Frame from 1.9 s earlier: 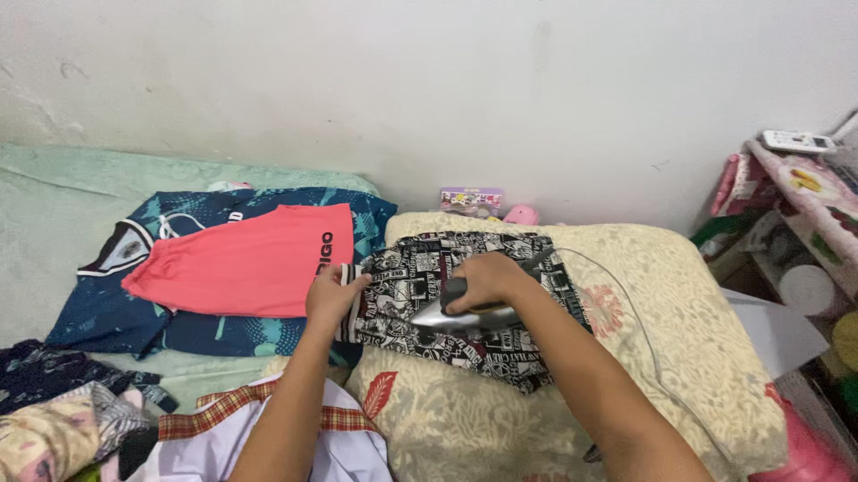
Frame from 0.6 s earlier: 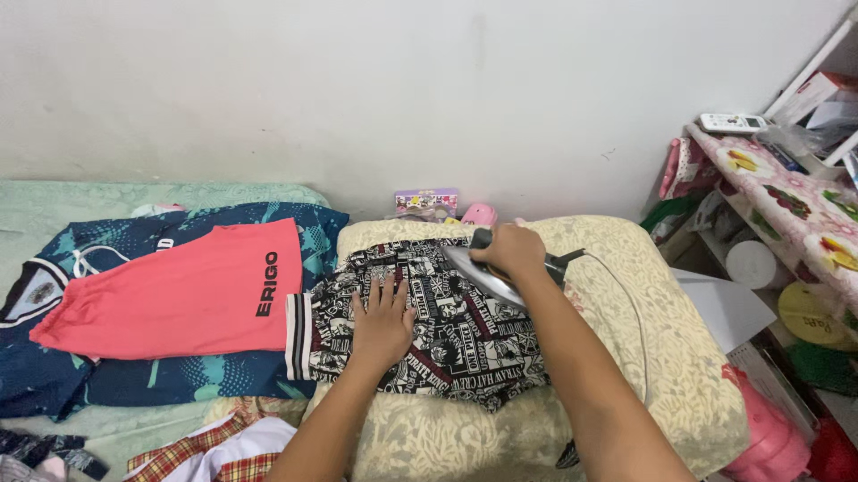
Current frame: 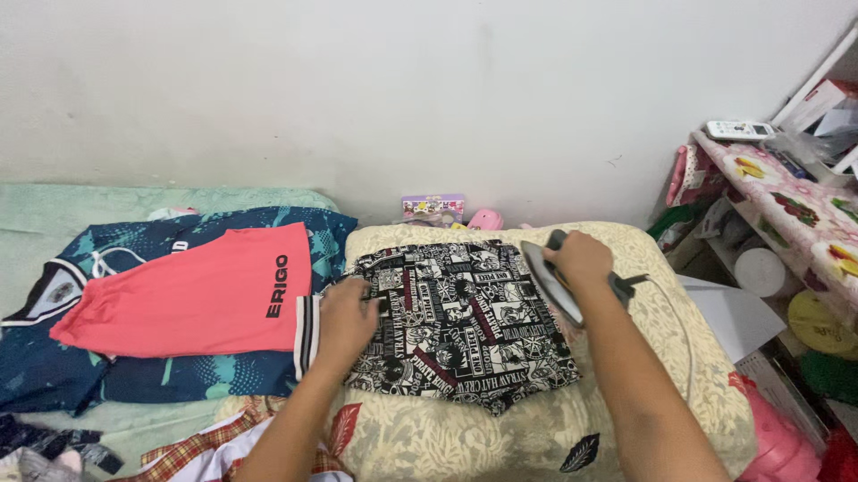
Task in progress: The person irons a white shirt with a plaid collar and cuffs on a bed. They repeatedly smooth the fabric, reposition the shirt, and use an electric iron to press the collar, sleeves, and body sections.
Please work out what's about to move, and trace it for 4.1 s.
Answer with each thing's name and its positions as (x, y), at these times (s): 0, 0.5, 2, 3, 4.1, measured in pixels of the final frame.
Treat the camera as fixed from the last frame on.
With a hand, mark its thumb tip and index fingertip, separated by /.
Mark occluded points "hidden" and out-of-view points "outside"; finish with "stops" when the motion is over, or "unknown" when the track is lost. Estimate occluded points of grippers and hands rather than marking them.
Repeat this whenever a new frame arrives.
dark electric iron: (571, 283) (592, 276) stops
black and white printed shorts: (449, 324) (430, 324) (187, 262) (170, 290) (170, 290)
white shirt with plaid trim: (214, 453) (214, 453) (214, 453) outside (365, 396)
left hand: (373, 303)/(365, 286) (332, 336)/(340, 337) (139, 303)/(123, 273) outside/(132, 468) (363, 209)/(361, 200)
right hand: (541, 255)/(571, 255) (515, 289)/(532, 271) (303, 280)/(291, 244) (280, 478)/(240, 445) (432, 346)/(437, 336)

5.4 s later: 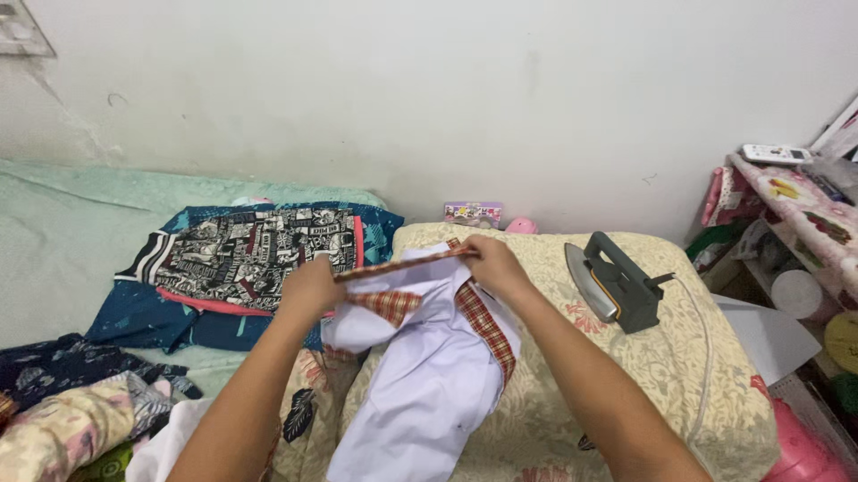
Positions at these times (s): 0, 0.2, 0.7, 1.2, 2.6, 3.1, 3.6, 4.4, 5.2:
white shirt with plaid trim: (422, 355) (427, 340) (444, 333) (446, 337) (446, 343) (439, 342) (444, 345) (442, 348) (436, 339)
left hand: (338, 290)/(323, 277) (359, 235)/(347, 237) (479, 278)/(481, 266) (490, 280)/(483, 275) (478, 289)/(476, 290) (463, 288)/(463, 271) (482, 320)/(480, 308) (481, 296)/(484, 289) (458, 262)/(463, 258)
right hand: (463, 256)/(463, 252) (490, 234)/(489, 231) (499, 241)/(500, 239) (485, 269)/(501, 276) (487, 282)/(493, 284) (516, 257)/(521, 263) (484, 302)/(505, 310) (487, 294)/(496, 296) (509, 272)/(514, 273)

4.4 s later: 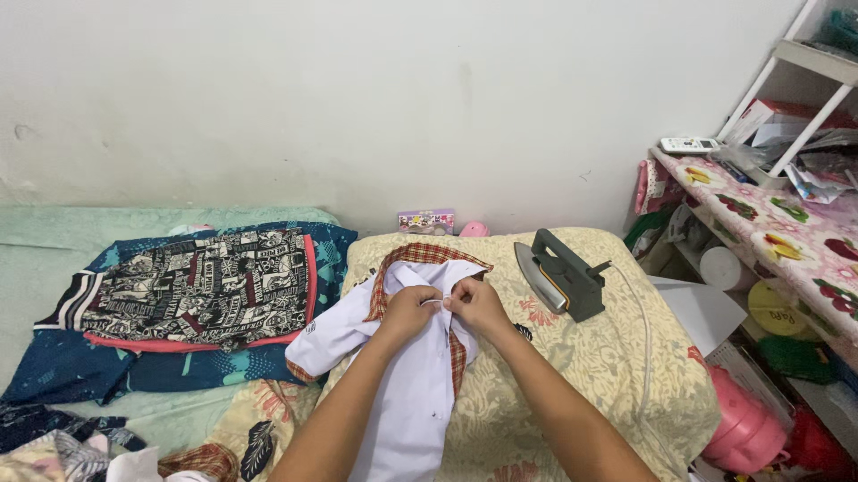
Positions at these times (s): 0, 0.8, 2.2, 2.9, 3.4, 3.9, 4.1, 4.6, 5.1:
dark electric iron: (560, 274) (560, 274) (560, 274) (560, 274) (560, 274) (560, 274) (546, 267) (594, 273) (594, 273)
white shirt with plaid trim: (406, 361) (398, 354) (401, 353) (415, 263) (420, 188) (428, 237) (428, 239) (430, 251) (429, 255)
left hand: (439, 306)/(441, 298) (412, 274)/(416, 270) (357, 300)/(311, 256) (360, 224)/(348, 212) (379, 221)/(364, 204) (407, 279)/(406, 254) (434, 287)/(431, 270) (453, 312)/(463, 304) (445, 318)/(457, 304)
right hand: (445, 303)/(454, 304) (464, 278)/(469, 279) (450, 347)/(460, 280) (473, 206)/(480, 193) (479, 205)/(478, 171) (523, 236)/(521, 219) (544, 252)/(534, 227) (550, 269)/(538, 240) (516, 294)/(514, 290)

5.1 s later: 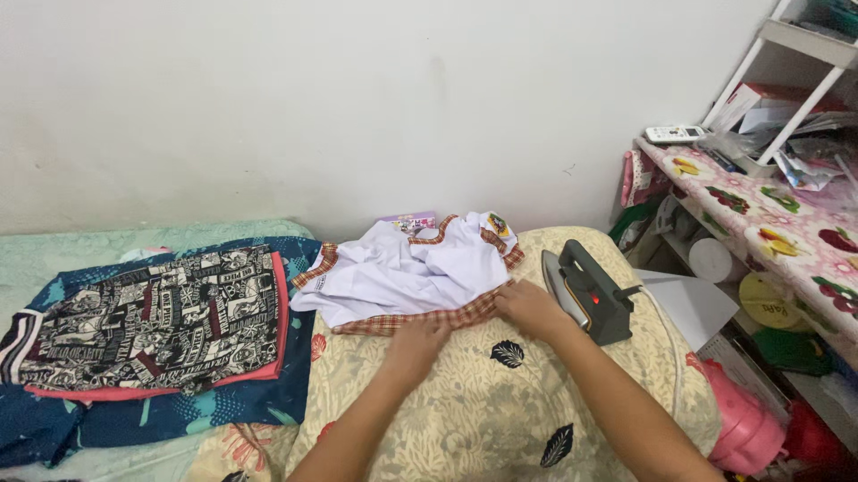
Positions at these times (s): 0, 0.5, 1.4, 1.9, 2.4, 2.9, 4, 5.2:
dark electric iron: (587, 292) (587, 292) (587, 292) (585, 292) (545, 330) (541, 309) (487, 335) (417, 341)
left hand: (431, 343)/(443, 327) (436, 367)/(434, 361) (483, 346)/(471, 310) (473, 343)/(468, 342) (398, 333)/(386, 337) (385, 342)/(325, 328) (371, 352)/(346, 341) (320, 361)/(301, 355)
right hand: (506, 310)/(504, 306) (526, 326)/(518, 314) (532, 266)/(532, 252) (586, 269)/(596, 249) (509, 322)/(524, 305) (506, 301)/(527, 287) (452, 322)/(473, 310) (378, 336)/(402, 319)

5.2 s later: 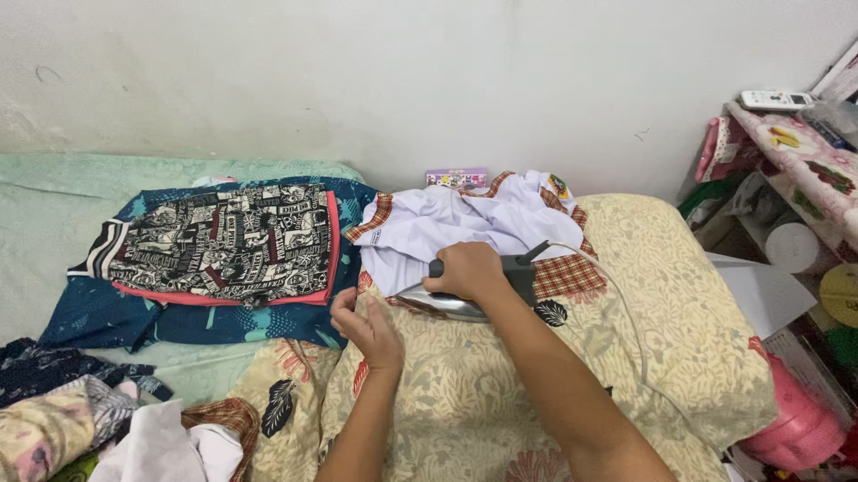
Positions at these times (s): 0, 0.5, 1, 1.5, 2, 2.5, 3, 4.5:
dark electric iron: (465, 291) (470, 311) (463, 286) (515, 286) (610, 268) (594, 294) (585, 277) (490, 279)
left hand: (371, 300)/(354, 293) (363, 301)/(364, 294) (379, 297)/(374, 284) (427, 301)/(419, 270) (460, 321)/(445, 284) (459, 320)/(447, 282) (464, 319)/(448, 280) (408, 293)/(397, 279)
right hand: (426, 285)/(449, 272) (440, 316)/(456, 296) (429, 287)/(445, 266) (483, 289)/(500, 270) (569, 257)/(588, 248) (560, 286)/(574, 275) (547, 266)/(568, 257) (453, 274)/(470, 259)

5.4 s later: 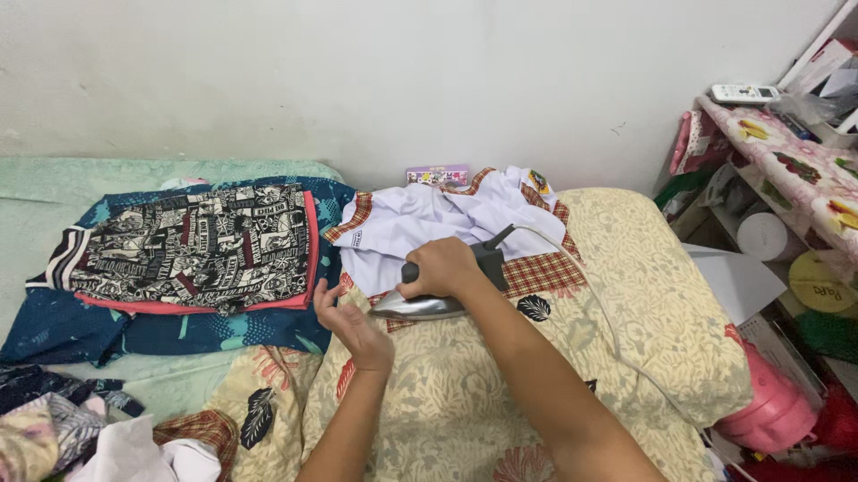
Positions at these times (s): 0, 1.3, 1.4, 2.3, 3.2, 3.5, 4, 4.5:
dark electric iron: (436, 293) (640, 274) (646, 272) (659, 274) (659, 274) (659, 274) (648, 275) (535, 271)
white shirt with plaid trim: (446, 232) (458, 239) (456, 241) (458, 254) (454, 248) (453, 250) (460, 248) (439, 246)
left hand: (347, 303)/(337, 286) (423, 321)/(428, 295) (415, 318)/(418, 293) (378, 335)/(389, 324) (375, 283)/(369, 283) (377, 288)/(365, 288) (359, 304)/(348, 286) (359, 304)/(341, 292)
right hand: (401, 296)/(419, 273) (601, 244)/(630, 239) (606, 238)/(636, 233) (583, 306)/(586, 300) (557, 254)/(559, 245) (569, 242)/(573, 232) (612, 232)/(652, 241) (497, 259)/(523, 246)

